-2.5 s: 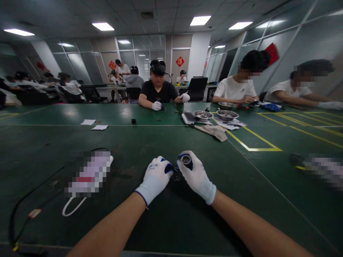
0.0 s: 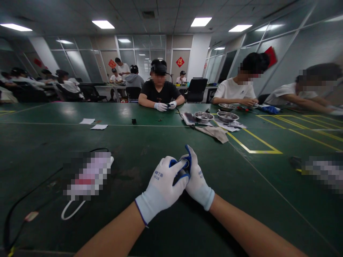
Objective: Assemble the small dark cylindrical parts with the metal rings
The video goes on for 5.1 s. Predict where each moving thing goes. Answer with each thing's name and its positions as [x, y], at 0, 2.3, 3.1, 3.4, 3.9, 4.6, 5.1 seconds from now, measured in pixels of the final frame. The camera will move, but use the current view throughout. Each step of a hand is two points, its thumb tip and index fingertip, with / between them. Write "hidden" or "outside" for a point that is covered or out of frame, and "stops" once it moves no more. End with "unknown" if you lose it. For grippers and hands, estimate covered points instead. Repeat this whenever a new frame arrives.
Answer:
dark cylindrical part with metal ring: [185, 163] [166, 155] [176, 154] [177, 155] [177, 159] stops
left hand: [185, 176]/[186, 163] [167, 159]/[164, 149] [174, 161]/[176, 153] [176, 160]/[177, 154] [175, 164]/[177, 159] stops
right hand: [178, 167]/[187, 144] [176, 160]/[173, 152] [176, 159]/[172, 150] [177, 159]/[173, 151] [176, 164]/[171, 156] [175, 164]/[172, 160] [176, 164]/[174, 160]

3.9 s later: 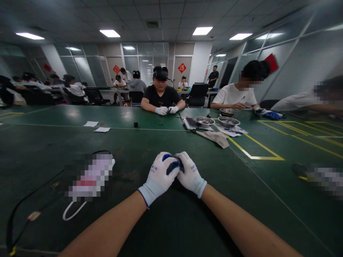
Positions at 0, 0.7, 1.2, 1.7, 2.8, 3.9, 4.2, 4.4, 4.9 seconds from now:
left hand: [176, 168]/[178, 162] [176, 168]/[178, 164] [177, 169]/[178, 162] [182, 176]/[178, 151] [178, 172]/[180, 165] [178, 171]/[179, 165] [179, 172]/[180, 163] stops
right hand: [177, 167]/[172, 159] [176, 168]/[173, 163] [177, 167]/[174, 164] [178, 165]/[178, 161] [174, 169]/[177, 169] [175, 168]/[171, 157] [176, 166]/[177, 158] [178, 165]/[177, 157] [177, 166]/[174, 153]

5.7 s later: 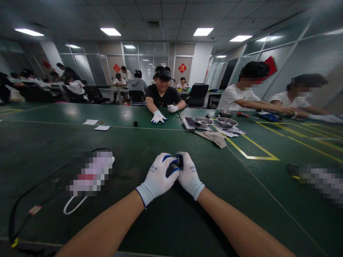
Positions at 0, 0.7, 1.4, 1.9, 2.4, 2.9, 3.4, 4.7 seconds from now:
dark cylindrical part with metal ring: [178, 160] [178, 162] [177, 162] [180, 159] [187, 154] [193, 153] [191, 154] [190, 155]
left hand: [176, 169]/[177, 161] [176, 170]/[178, 163] [176, 169]/[178, 162] [166, 148]/[162, 142] [168, 135]/[161, 130] [171, 151]/[175, 147] [172, 174]/[184, 164] [164, 151]/[162, 152]
right hand: [174, 164]/[175, 155] [173, 165]/[173, 157] [173, 165]/[172, 157] [175, 160]/[177, 154] [182, 152]/[184, 149] [189, 149]/[189, 149] [188, 151]/[187, 150] [185, 152]/[185, 151]

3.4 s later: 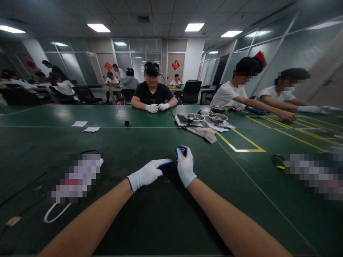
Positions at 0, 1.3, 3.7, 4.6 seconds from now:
dark cylindrical part with metal ring: [182, 151] [180, 152] [153, 151] [152, 152]
left hand: [162, 173]/[175, 162] [154, 150]/[152, 152] [158, 156]/[153, 142] [157, 155]/[153, 144]

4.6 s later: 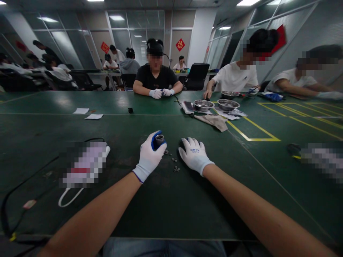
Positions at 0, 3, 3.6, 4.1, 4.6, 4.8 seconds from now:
dark cylindrical part with metal ring: [159, 140] [166, 146] [167, 147] [169, 149] [161, 142] [149, 137]
left hand: [164, 143]/[160, 132] [169, 149]/[168, 138] [170, 150]/[168, 138] [172, 153]/[172, 141] [166, 145]/[162, 135] [155, 138]/[151, 132]
right hand: [180, 148]/[182, 140] [250, 156]/[255, 152] [241, 146]/[251, 143] [249, 140]/[257, 137] [220, 161]/[216, 151] [172, 152]/[169, 144]

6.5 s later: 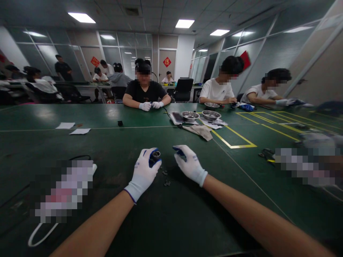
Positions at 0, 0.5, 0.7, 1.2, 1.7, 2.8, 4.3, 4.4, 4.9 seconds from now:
dark cylindrical part with metal ring: [156, 156] [146, 152] [144, 151] [145, 152] [148, 153] [159, 163] [161, 159] [161, 160] [157, 159]
left hand: [158, 160]/[156, 149] [150, 154]/[148, 148] [147, 153]/[145, 148] [149, 153]/[146, 148] [152, 155]/[149, 149] [162, 164]/[161, 162] [163, 164]/[161, 152] [163, 164]/[161, 154] [159, 162]/[159, 155]
right hand: [181, 153]/[178, 147] [161, 165]/[154, 160] [159, 172]/[155, 172] [159, 179]/[158, 175] [158, 178]/[161, 176] [160, 169]/[158, 158] [164, 165]/[160, 155] [162, 166]/[161, 152] [165, 163]/[162, 160]

